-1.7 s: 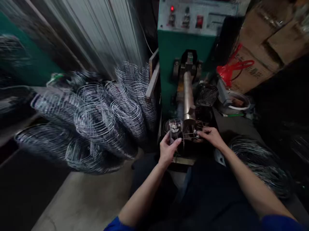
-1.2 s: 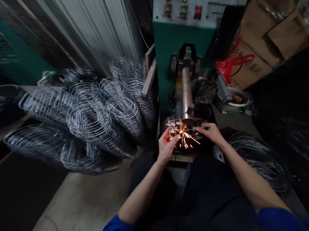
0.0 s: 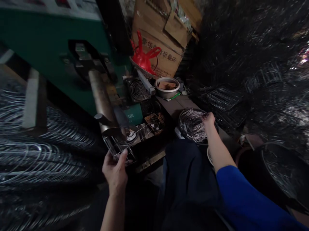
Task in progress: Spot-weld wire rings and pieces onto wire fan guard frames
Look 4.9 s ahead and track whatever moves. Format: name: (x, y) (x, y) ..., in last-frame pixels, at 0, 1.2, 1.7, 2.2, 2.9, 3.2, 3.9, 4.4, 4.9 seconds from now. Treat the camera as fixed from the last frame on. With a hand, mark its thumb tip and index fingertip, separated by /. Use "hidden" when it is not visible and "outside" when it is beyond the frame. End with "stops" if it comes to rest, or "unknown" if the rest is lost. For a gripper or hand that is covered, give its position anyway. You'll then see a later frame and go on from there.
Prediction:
wire fan guard frame: (121, 143) (124, 157) (121, 153) (121, 152) (124, 151) (137, 184) (136, 180) (125, 157) (125, 152)
curved wire piece: hidden (146, 138) (144, 136) (145, 134) (145, 134) (153, 144) (154, 155) (141, 141) (139, 136)
left hand: (129, 149)/(118, 144) (127, 166)/(118, 159) (125, 164)/(115, 157) (125, 161)/(115, 153) (124, 162)/(115, 154) (126, 219)/(97, 182) (126, 194)/(126, 184) (111, 161)/(112, 156) (112, 153)/(113, 150)

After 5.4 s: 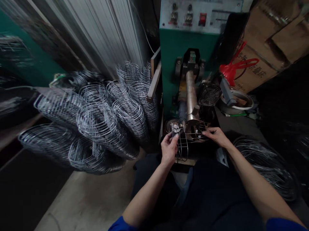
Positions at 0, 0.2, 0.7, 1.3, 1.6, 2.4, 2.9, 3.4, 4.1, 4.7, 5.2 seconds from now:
wire fan guard frame: (183, 139) (183, 138) (185, 139) (182, 137) (181, 136) (182, 134) (182, 133) (198, 219) (192, 207) (192, 188) (192, 184)
left hand: (179, 134)/(175, 132) (179, 134)/(175, 132) (178, 137)/(176, 132) (183, 148)/(174, 136) (181, 146)/(173, 135) (183, 141)/(174, 131) (183, 141)/(175, 131) unknown
right hand: (202, 132)/(212, 137) (202, 132)/(211, 137) (206, 132)/(209, 134) (200, 135)/(203, 139) (197, 133)/(201, 137) (197, 129)/(201, 133) (197, 128)/(201, 132) (210, 168)/(204, 161) (196, 162)/(192, 157) (194, 140)/(192, 141) (193, 136)/(191, 136)

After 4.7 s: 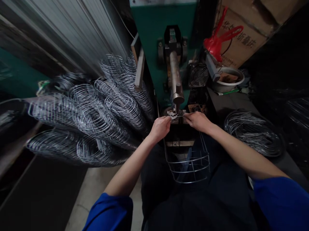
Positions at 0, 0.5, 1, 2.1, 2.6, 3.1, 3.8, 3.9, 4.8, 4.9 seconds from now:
wire fan guard frame: (187, 158) (187, 155) (188, 154) (195, 153) (185, 139) (174, 136) (169, 131) (168, 130) (165, 122) (165, 121)
left hand: (170, 121)/(171, 124) (169, 118)/(170, 122) (169, 119)/(171, 122) (183, 155)/(186, 156) (188, 155)/(176, 143) (178, 151)/(167, 144) (174, 147)/(162, 141) (173, 146)/(161, 140) (172, 138)/(159, 132) (172, 136)/(159, 131)
right hand: (185, 119)/(185, 120) (183, 116)/(183, 116) (184, 116)/(183, 117) (206, 132)/(200, 130) (258, 181)/(257, 182) (262, 167)/(262, 165) (188, 130)/(180, 127) (186, 128)/(179, 126) (180, 119)/(176, 120) (180, 118)/(176, 119)

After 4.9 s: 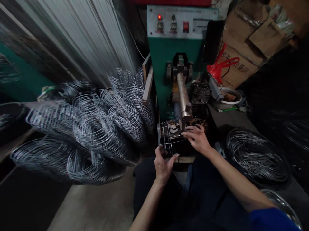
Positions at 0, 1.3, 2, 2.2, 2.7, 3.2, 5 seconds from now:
wire fan guard frame: (170, 137) (177, 147) (189, 170) (199, 209) hidden hidden hidden
left hand: (177, 154)/(163, 147) (178, 166)/(166, 151) (176, 166)/(172, 161) (181, 170)/(177, 176) (194, 202)/(189, 188) (183, 166)/(183, 160) (182, 163)/(182, 158)
right hand: (185, 135)/(181, 135) (261, 203)/(265, 213) (274, 183)/(276, 180) (255, 167)/(252, 163) (233, 168)/(229, 163) (233, 160)/(230, 154) (194, 149)/(193, 150)

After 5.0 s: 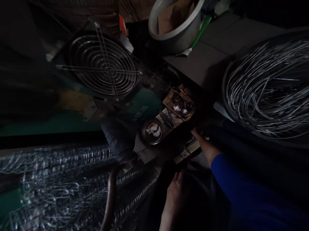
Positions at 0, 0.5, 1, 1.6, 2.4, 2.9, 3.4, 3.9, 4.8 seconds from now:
wire fan guard frame: hidden hidden hidden (194, 192) outside outside outside (128, 229) outside

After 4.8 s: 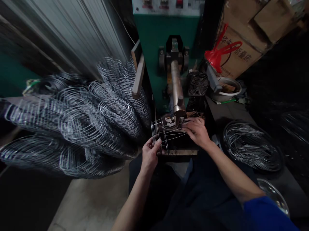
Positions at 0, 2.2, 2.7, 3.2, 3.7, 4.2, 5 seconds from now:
wire fan guard frame: (164, 133) (101, 205) stops
wire fan guard frame: hidden hidden hidden (171, 150) (171, 151) (170, 142) (172, 134)
curved wire piece: hidden hidden hidden hidden (194, 143) (188, 140) (185, 131)
right hand: (183, 128)/(180, 128) (287, 182)/(283, 181) (235, 142)/(238, 143) unknown

